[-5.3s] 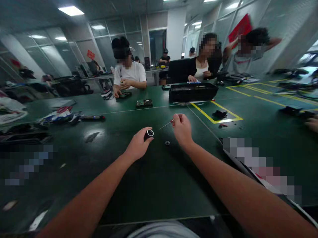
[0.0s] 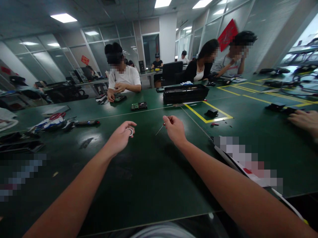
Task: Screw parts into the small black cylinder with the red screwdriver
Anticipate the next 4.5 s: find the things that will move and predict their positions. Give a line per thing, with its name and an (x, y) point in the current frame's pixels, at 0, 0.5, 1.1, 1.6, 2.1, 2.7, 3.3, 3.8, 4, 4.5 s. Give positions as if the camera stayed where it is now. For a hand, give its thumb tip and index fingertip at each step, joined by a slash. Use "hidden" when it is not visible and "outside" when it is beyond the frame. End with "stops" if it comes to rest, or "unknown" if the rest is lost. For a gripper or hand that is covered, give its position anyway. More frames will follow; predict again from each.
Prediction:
red screwdriver: (162, 128) (158, 130) (154, 128) (155, 128) (155, 128) (154, 128) (156, 129) (157, 129) (158, 130) (163, 127)
small black cylinder: (130, 132) (144, 137) (144, 135) (143, 135) (143, 136) (143, 134) (145, 136) (147, 138) stops
left hand: (132, 131)/(136, 126) (145, 141)/(147, 134) (146, 139)/(147, 130) (145, 138)/(147, 129) (146, 138)/(147, 130) (145, 137)/(147, 129) (148, 139)/(149, 131) stops
right hand: (164, 116)/(165, 123) (161, 119)/(160, 124) (156, 121)/(157, 126) (157, 121)/(157, 125) (158, 120)/(159, 126) (156, 124)/(158, 127) (159, 123)/(155, 122) (160, 121)/(157, 121) (160, 120)/(158, 122) (168, 115)/(166, 121)

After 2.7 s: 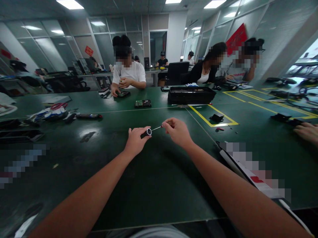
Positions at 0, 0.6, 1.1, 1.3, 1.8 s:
red screwdriver: (160, 128) (161, 129) (162, 129) (163, 130) (168, 127)
right hand: (163, 123)/(164, 127) (165, 123)/(161, 121) (167, 121)/(163, 121) (167, 120)/(164, 121) (175, 115)/(172, 121)

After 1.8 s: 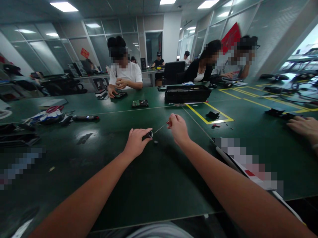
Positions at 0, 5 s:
left hand: (150, 138)/(152, 129) (52, 153)/(54, 145)
right hand: (171, 113)/(168, 119) (164, 113)/(165, 119)

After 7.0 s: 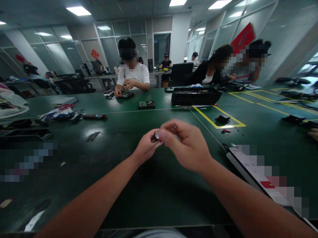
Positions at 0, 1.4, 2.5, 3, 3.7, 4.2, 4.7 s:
red screwdriver: (173, 128) (164, 130) (166, 131) (165, 131) (166, 132) (166, 131) (171, 130)
left hand: (163, 141)/(164, 132) (155, 139)/(156, 129) (156, 140)/(158, 130) (155, 139)/(157, 129) (155, 140)/(157, 130) stops
right hand: (160, 133)/(158, 136) (169, 123)/(165, 124) (171, 122)/(167, 124) (170, 125)/(166, 122) (169, 123)/(167, 127) (170, 124)/(167, 127) (179, 120)/(176, 126)

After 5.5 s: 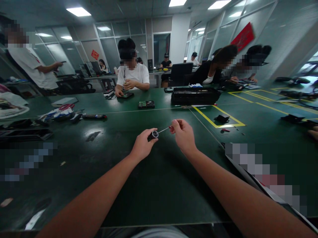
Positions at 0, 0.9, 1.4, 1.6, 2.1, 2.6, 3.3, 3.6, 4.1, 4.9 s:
right hand: (173, 119)/(171, 124) (169, 123)/(167, 128) (171, 123)/(167, 122) (172, 121)/(170, 123) (177, 119)/(173, 123) (171, 121)/(170, 125) (173, 123)/(168, 125) (172, 121)/(170, 121) (180, 118)/(176, 123) (177, 118)/(174, 123)

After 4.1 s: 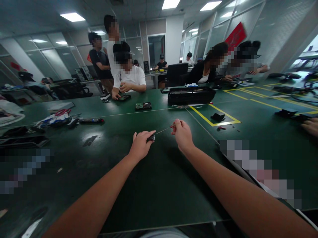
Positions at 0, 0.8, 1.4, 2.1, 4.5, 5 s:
left hand: (151, 140)/(155, 131) (151, 137)/(151, 129) (156, 142)/(155, 141) (157, 140)/(157, 137) unknown

